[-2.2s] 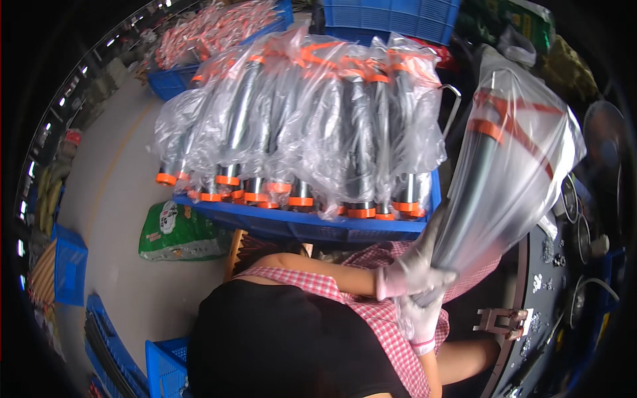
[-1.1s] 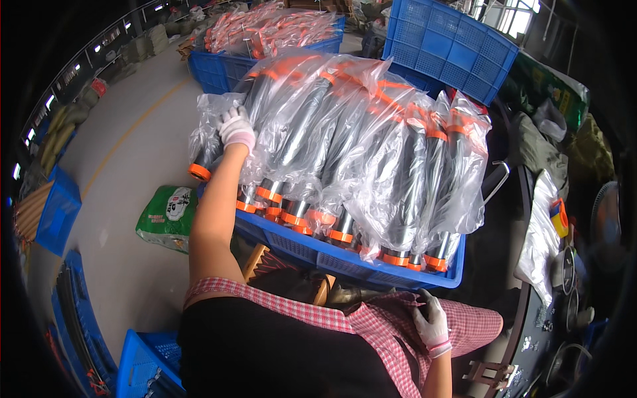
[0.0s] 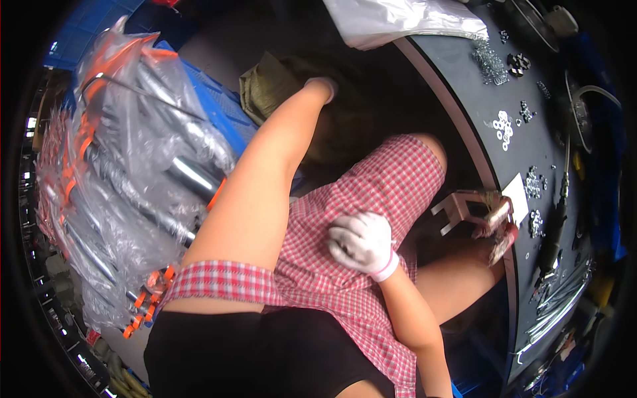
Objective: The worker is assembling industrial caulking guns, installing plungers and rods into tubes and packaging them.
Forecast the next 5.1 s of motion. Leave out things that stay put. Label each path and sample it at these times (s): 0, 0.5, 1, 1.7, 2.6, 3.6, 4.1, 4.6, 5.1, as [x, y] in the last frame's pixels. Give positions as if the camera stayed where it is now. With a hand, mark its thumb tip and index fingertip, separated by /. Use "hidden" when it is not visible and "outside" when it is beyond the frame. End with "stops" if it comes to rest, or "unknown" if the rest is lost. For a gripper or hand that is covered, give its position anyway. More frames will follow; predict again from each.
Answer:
orange caulking gun handle: hidden hidden hidden [431, 226] [353, 144] [502, 252] [494, 265] [499, 257] [503, 248]
short dark coil spring: hidden hidden hidden hidden [495, 71] [502, 266] [481, 281] [485, 274] [489, 262]
left hand: [312, 94]/[314, 93] [466, 215]/[464, 212] [414, 133]/[415, 126] [354, 259]/[379, 263] [361, 181]/[352, 130] [484, 275]/[510, 256] [472, 275]/[494, 267] [479, 268]/[498, 261] [483, 259]/[503, 250]
right hand: [324, 247]/[329, 238] [301, 253]/[297, 224] [316, 233]/[327, 235] [434, 244]/[423, 199] [474, 73]/[491, 78] [504, 276]/[496, 263] [498, 299]/[494, 287] [531, 272]/[537, 274] [528, 289]/[531, 287]

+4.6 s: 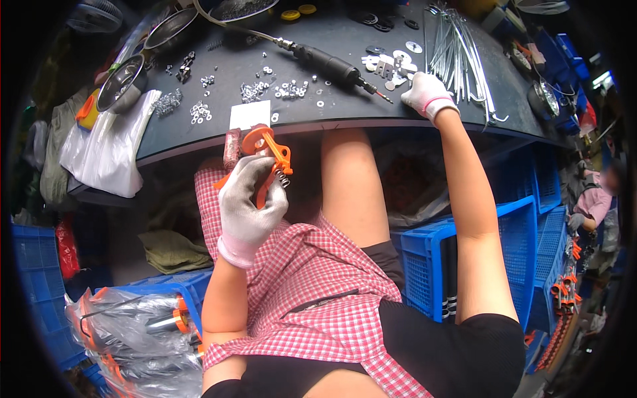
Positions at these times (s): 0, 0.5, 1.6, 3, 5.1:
orange caulking gun handle: [269, 161] [245, 162] [232, 153] [160, 193] hidden
short dark coil spring: [283, 179] [254, 178] [255, 165] hidden hidden
metal release lever plate: [408, 73] [418, 80] [274, 192] [171, 199] hidden
left hand: [271, 185]/[272, 163] [247, 185]/[248, 162] [250, 173]/[240, 153] [182, 203]/[148, 179] unknown
right hand: [400, 92]/[412, 84] [426, 98]/[431, 93] [274, 180]/[270, 195] [161, 102]/[163, 102] [508, 350]/[515, 338]

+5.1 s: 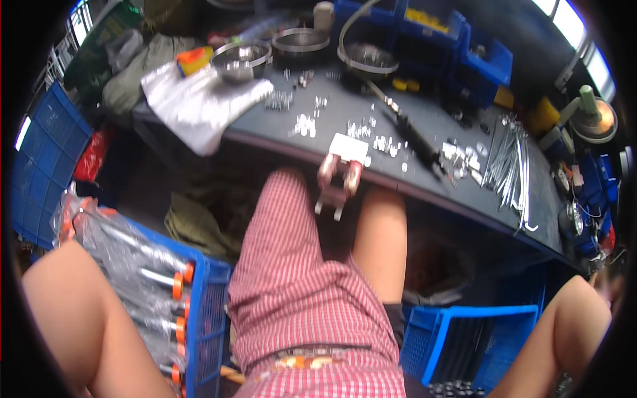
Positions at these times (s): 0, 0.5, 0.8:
right hand: outside/[508, 395] outside [455, 317]/[462, 296]

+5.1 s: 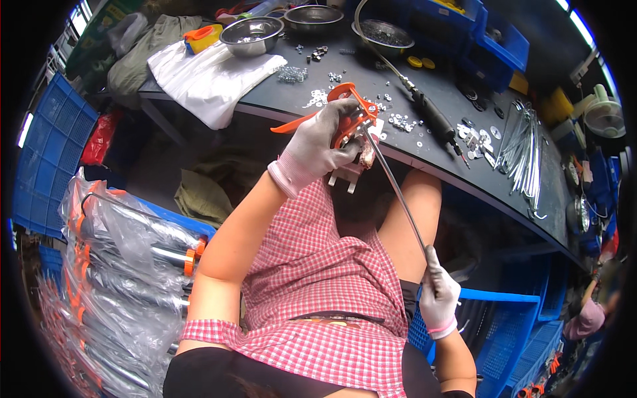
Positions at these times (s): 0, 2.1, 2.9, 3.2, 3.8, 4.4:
orange caulking gun handle: [343, 116] [282, 151] [343, 141] [351, 176] [350, 185] [350, 185]
metal release lever plate: [354, 130] [310, 170] hidden hidden hidden hidden
hooked steel plunger rod: [402, 199] [294, 145] hidden hidden hidden hidden
left hand: [356, 142]/[353, 103] [313, 175]/[307, 137] [353, 90]/[355, 89] [361, 149]/[355, 143] [347, 84]/[350, 92] [337, 65]/[333, 56]
right hand: [428, 269]/[430, 246] [331, 174]/[326, 170] [452, 188]/[438, 186] [441, 246]/[433, 243] [401, 236]/[400, 235] [495, 216]/[471, 200]

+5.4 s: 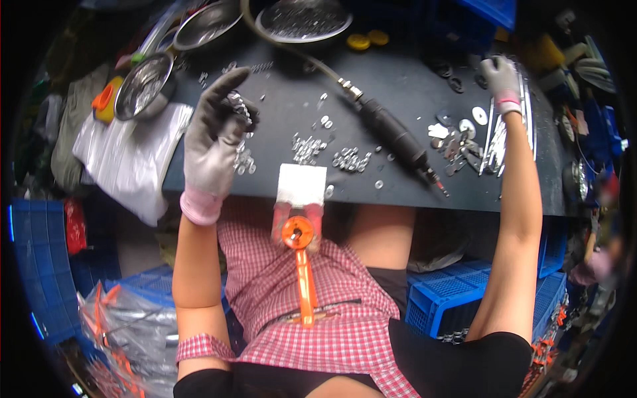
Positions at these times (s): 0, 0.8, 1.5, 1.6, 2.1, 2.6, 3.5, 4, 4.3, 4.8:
orange ring cap: hidden [345, 247] [343, 234] [343, 232] [341, 222] [343, 219] [293, 233] stops
black gasket ring: [483, 80] [334, 212] [299, 226] [300, 223] [302, 223] [301, 226] hidden hidden hidden hidden
round perforated metal disc: [480, 115] [480, 115] [480, 115] [480, 115] [480, 115] [480, 115] [480, 115] [477, 108] [294, 233] [286, 240]
black pneumatic screwdriver: [393, 134] [393, 134] [393, 134] [393, 134] [393, 134] [393, 134] [393, 134] [393, 134] [393, 134] [391, 121]
left hand: [248, 115]/[243, 77] [304, 234]/[299, 222] [312, 253]/[273, 199] [313, 249]/[280, 193] [313, 240]/[284, 204] [308, 242]/[299, 205] [306, 247]/[281, 209] [312, 243]/[283, 205] [320, 236]/[270, 189] [314, 242]/[268, 189]
right hand: [484, 59]/[492, 59] [347, 205]/[344, 203] [304, 215]/[301, 204] [305, 206]/[302, 191] [354, 198]/[339, 178] [348, 193]/[339, 191] [341, 205]/[340, 193] [479, 108]/[481, 103] [319, 230]/[306, 225] [391, 138]/[408, 112]

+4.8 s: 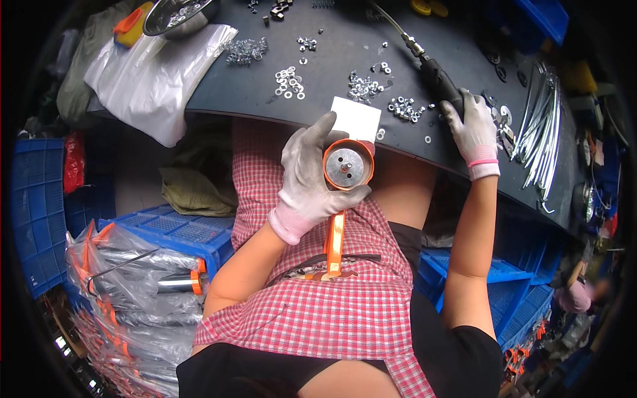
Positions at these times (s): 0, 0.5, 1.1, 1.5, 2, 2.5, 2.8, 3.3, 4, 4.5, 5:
orange ring cap: [348, 165] [347, 167] [347, 167] [347, 167] [347, 167] [347, 167] [347, 167] [347, 167] [350, 169] [352, 178] [359, 177]
round perforated metal disc: [346, 167] [346, 167] [346, 167] [346, 167] [346, 167] [346, 167] [346, 167] [346, 167] [349, 170] [354, 179] [359, 179]
black pneumatic screwdriver: [445, 92] [488, 92] [521, 160] [546, 191] [542, 201] [540, 209] [539, 213] [522, 206] [496, 174] [481, 170] [427, 170]
small silver screw: hidden hidden hidden hidden [376, 163] [377, 151] [386, 159] [381, 147] [365, 152] [358, 161] [331, 146]
left hand: [357, 186]/[326, 116] [348, 103]/[340, 88] [344, 93]/[343, 79] [354, 101]/[349, 92] [353, 131]/[359, 111] [376, 162]/[335, 71] [379, 168]/[354, 99] [360, 196]/[342, 141] [351, 241]/[360, 175] [353, 232]/[359, 183] [355, 227]/[357, 187]
right hand: [445, 106]/[463, 88] [483, 101]/[477, 88] [522, 167]/[525, 111] [574, 205]/[571, 151] [583, 256]/[590, 183] [580, 237]/[579, 174] [574, 256]/[584, 186] [553, 238]/[557, 175] [532, 184]/[519, 125] [522, 195]/[508, 135] [434, 220]/[440, 128]

